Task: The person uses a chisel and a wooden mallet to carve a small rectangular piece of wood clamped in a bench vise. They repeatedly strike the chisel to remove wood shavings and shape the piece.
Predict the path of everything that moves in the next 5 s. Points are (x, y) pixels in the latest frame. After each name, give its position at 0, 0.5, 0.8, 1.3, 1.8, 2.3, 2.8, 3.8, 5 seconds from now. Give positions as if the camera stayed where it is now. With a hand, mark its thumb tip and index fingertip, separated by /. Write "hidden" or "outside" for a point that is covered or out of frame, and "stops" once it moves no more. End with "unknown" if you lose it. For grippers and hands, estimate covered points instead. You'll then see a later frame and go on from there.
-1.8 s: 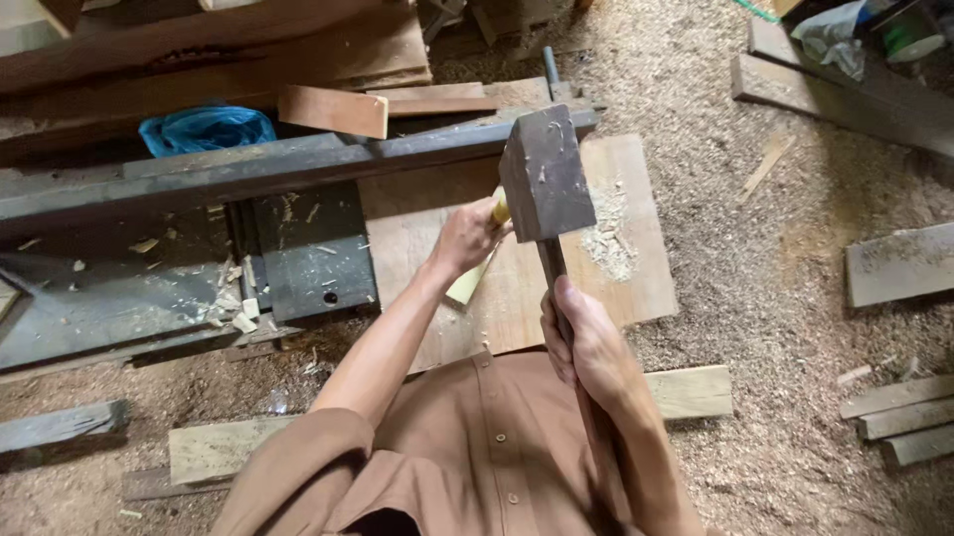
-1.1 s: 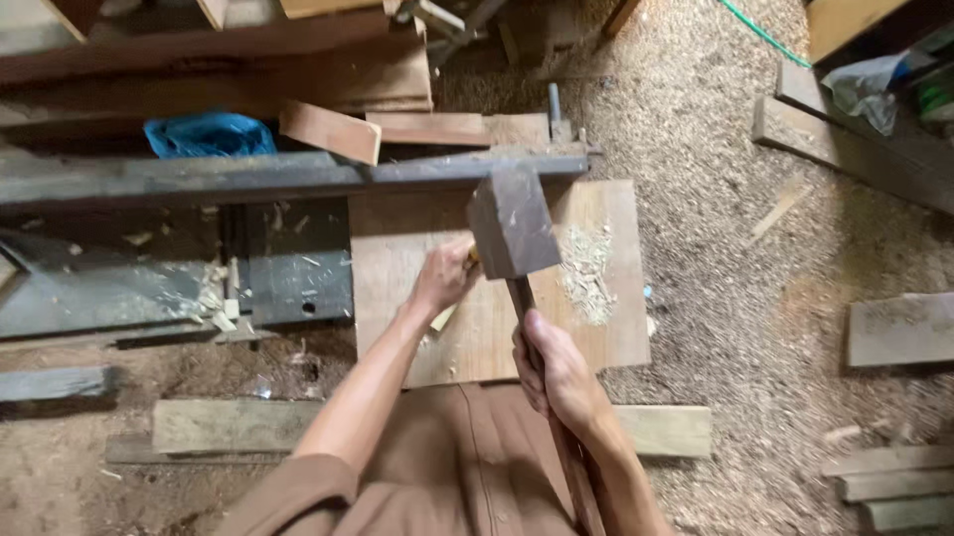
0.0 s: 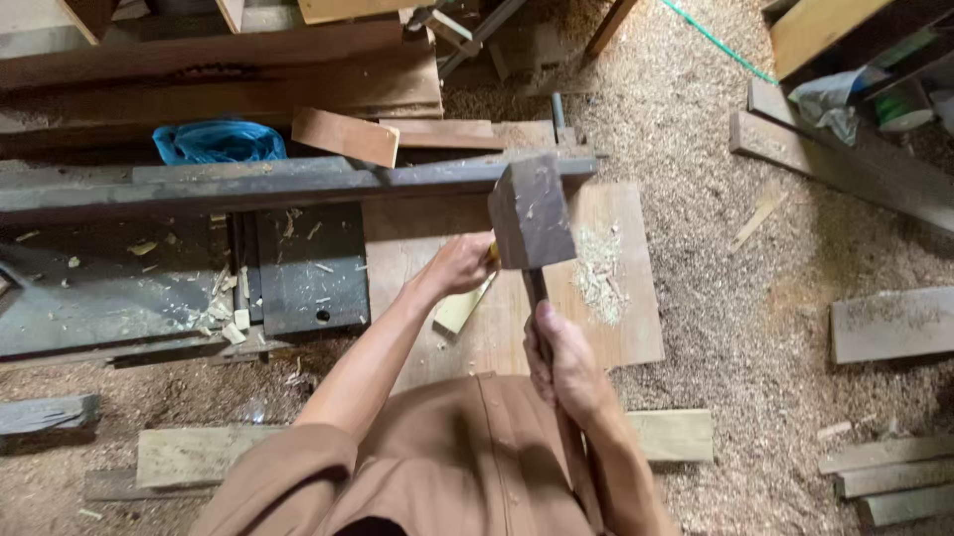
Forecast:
wooden mallet: (532, 238) (558, 253) (572, 254) (571, 254) (549, 254) (547, 251) (551, 259) (541, 254) (533, 256)
yellow-handled chisel: (492, 253) (498, 229) (502, 223) (504, 226) (500, 236) (497, 246) (493, 256) hidden hidden
left hand: (500, 260)/(501, 248) (500, 238)/(504, 228) (502, 241)/(503, 221) (499, 242)/(508, 216) (505, 247)/(518, 228) (505, 246)/(517, 230) (487, 266)/(503, 250) (488, 260)/(504, 242) (486, 258)/(500, 238)
right hand: (553, 308)/(536, 356) (576, 324)/(552, 369) (592, 332)/(564, 374) (569, 326)/(552, 359) (562, 319)/(545, 354) (560, 320)/(546, 356) (566, 330)/(549, 366) (556, 322)/(544, 367) (552, 320)/(541, 366)

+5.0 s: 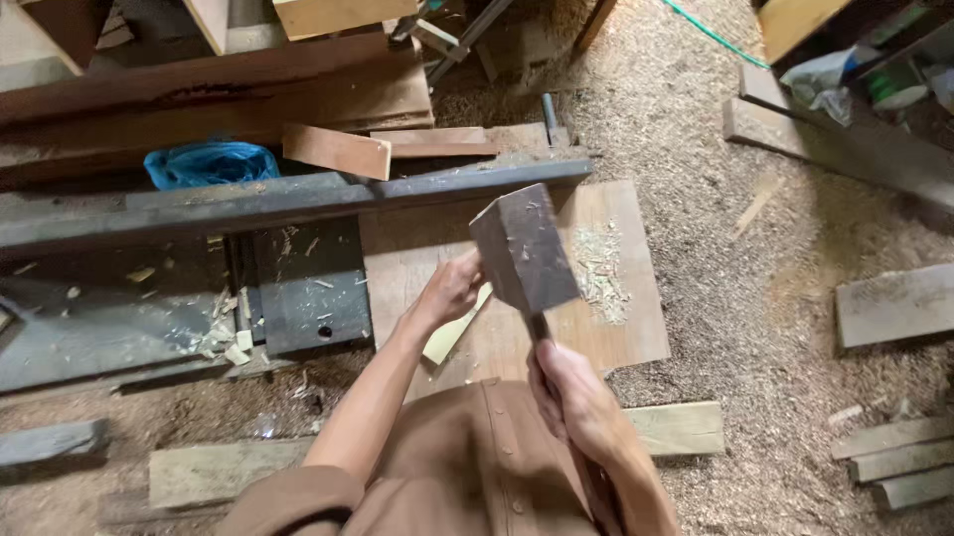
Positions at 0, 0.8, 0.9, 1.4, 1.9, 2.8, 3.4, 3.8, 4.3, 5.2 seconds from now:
wooden mallet: (528, 272) (526, 262) (541, 271) (553, 276) (540, 252) (564, 296) (527, 279) (513, 297) (526, 286) (521, 288)
left hand: (482, 270)/(495, 250) (487, 272)/(500, 245) (487, 272)/(499, 247) (487, 272)/(499, 240) (483, 269)/(495, 251) (481, 286)/(482, 273) (478, 288)/(489, 266) (476, 290)/(489, 275) (486, 288)/(484, 277) (483, 276)/(485, 269)
right hand: (550, 338)/(542, 384) (552, 331)/(540, 371) (561, 338)/(544, 378) (570, 337)/(546, 373) (528, 351)/(539, 368) (537, 388)/(550, 400) (524, 386)/(531, 396) (511, 379)/(523, 387) (523, 384)/(533, 392) (523, 382)/(534, 389)

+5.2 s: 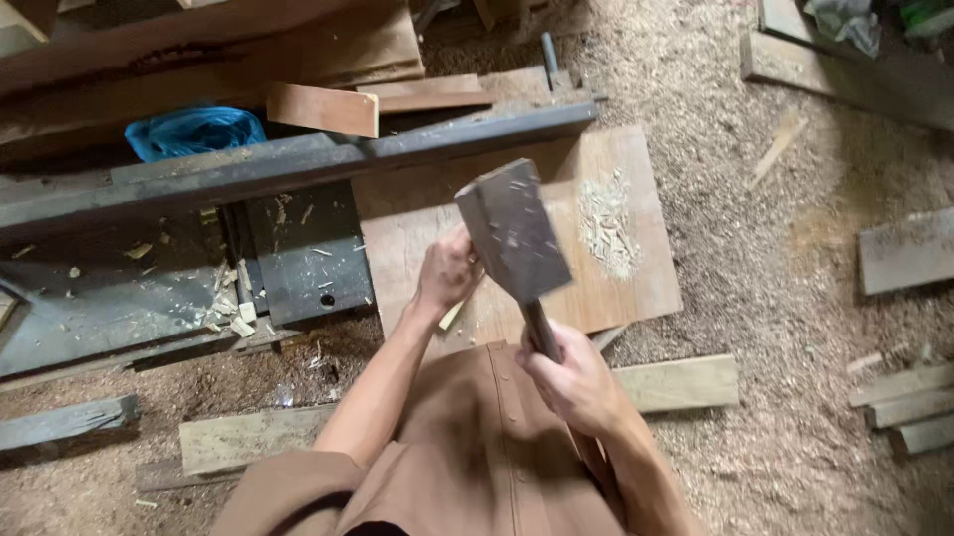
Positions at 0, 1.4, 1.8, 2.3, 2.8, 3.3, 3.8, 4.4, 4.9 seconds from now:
wooden mallet: (519, 256) (477, 270) (492, 256) (473, 286) (475, 286) (481, 256) (485, 272) (486, 268) (472, 267)
left hand: (483, 243)/(485, 236) (446, 270)/(450, 263) (463, 262)/(464, 252) (432, 262)/(441, 254) (423, 264)/(436, 254) (461, 283)/(453, 272) (460, 280)/(454, 276) (444, 274)/(452, 272) (456, 285)/(445, 268)
right hand: (522, 354)/(534, 360) (533, 355)/(527, 349) (536, 353)/(536, 355) (541, 368)/(520, 346) (539, 362)/(522, 343) (536, 353)/(532, 351) (538, 352)/(524, 336) (538, 360)/(534, 359) (537, 358)/(517, 340)

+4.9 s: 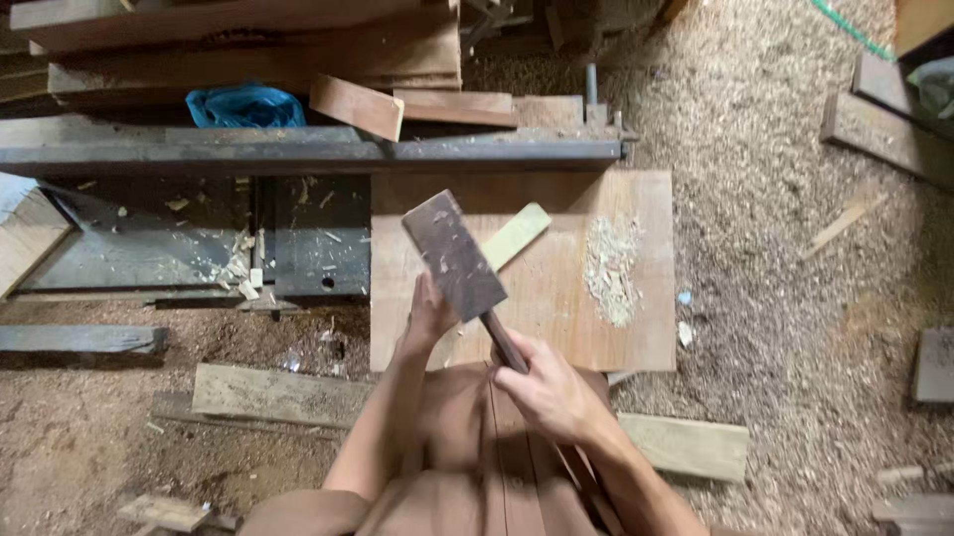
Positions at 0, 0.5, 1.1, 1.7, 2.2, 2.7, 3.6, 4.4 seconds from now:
wooden mallet: (464, 275) (459, 306) (460, 277) (476, 300) (470, 293) (451, 287) (461, 288) (468, 290)
left hand: (471, 289)/(463, 272) (460, 275)/(467, 263) (453, 273)/(463, 267) (448, 271)/(460, 265) (448, 271)/(463, 258) (478, 286)/(467, 257) (471, 284)/(462, 255) (459, 284)/(451, 268)
right hand: (505, 375)/(494, 354) (503, 395)/(504, 386) (500, 374)/(486, 354) (506, 392)/(511, 380) (508, 385)/(498, 361) (502, 386)/(504, 371) (505, 384)/(505, 371) (505, 383)/(495, 358)

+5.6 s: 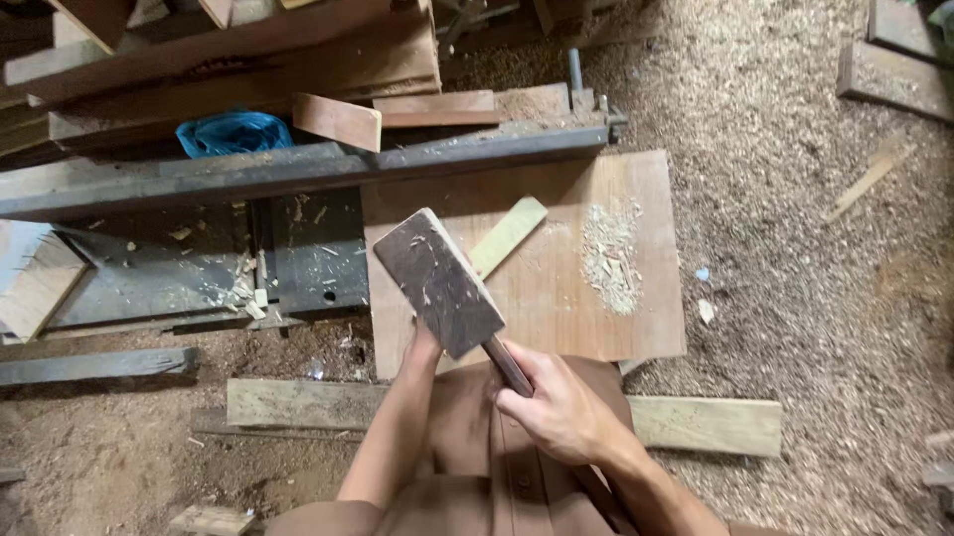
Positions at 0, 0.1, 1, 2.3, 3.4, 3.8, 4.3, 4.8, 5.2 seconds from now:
wooden mallet: (452, 298) (455, 310) (467, 272) (443, 290) (480, 301) (480, 305) (463, 290) (461, 305) (462, 304)
left hand: (455, 278)/(457, 263) (457, 280)/(459, 265) (467, 291)/(452, 277) (459, 289)/(465, 280) (476, 297)/(469, 282) (458, 279)/(456, 264) (465, 289)/(465, 278) (432, 281)/(453, 266) (448, 264)/(461, 261)
right hand: (504, 391)/(489, 363) (495, 398)/(493, 384) (498, 374)/(501, 370) (499, 385)/(499, 377) (509, 391)/(507, 381) (510, 396)/(513, 379) (507, 389)/(511, 382) (523, 394)/(505, 354) (509, 389)/(490, 351)

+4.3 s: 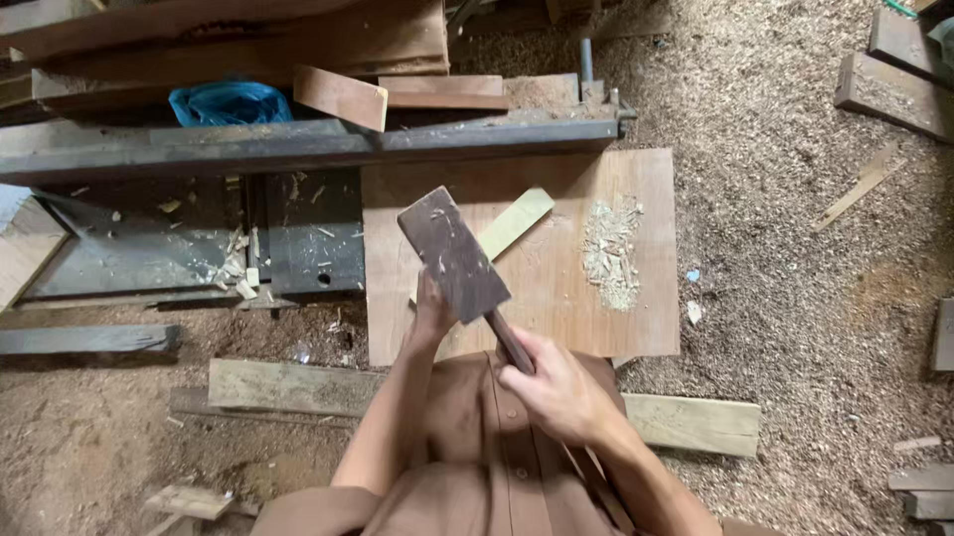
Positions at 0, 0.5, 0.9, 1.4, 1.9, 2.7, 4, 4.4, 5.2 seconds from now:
wooden mallet: (465, 274) (462, 289) (463, 289) (465, 288) (467, 296) (484, 286) (545, 270) (520, 275) (558, 270)
yellow-handled chisel: hidden hidden hidden hidden hidden hidden (458, 237) (479, 236) (514, 234)
left hand: (463, 274)/(463, 263) (429, 265)/(451, 250) (445, 249)/(458, 246) (441, 257)/(455, 250) (438, 254)/(457, 251) (450, 259)/(464, 256) (476, 247)/(477, 236) (496, 248)/(496, 232) (514, 256)/(526, 235)
right hand: (507, 375)/(510, 369) (521, 381)/(504, 341) (508, 376)/(490, 337) (512, 388)/(522, 377) (502, 383)/(513, 372) (509, 378)/(510, 366) (544, 359)/(554, 370) (538, 333)/(543, 365) (564, 340)/(531, 352)

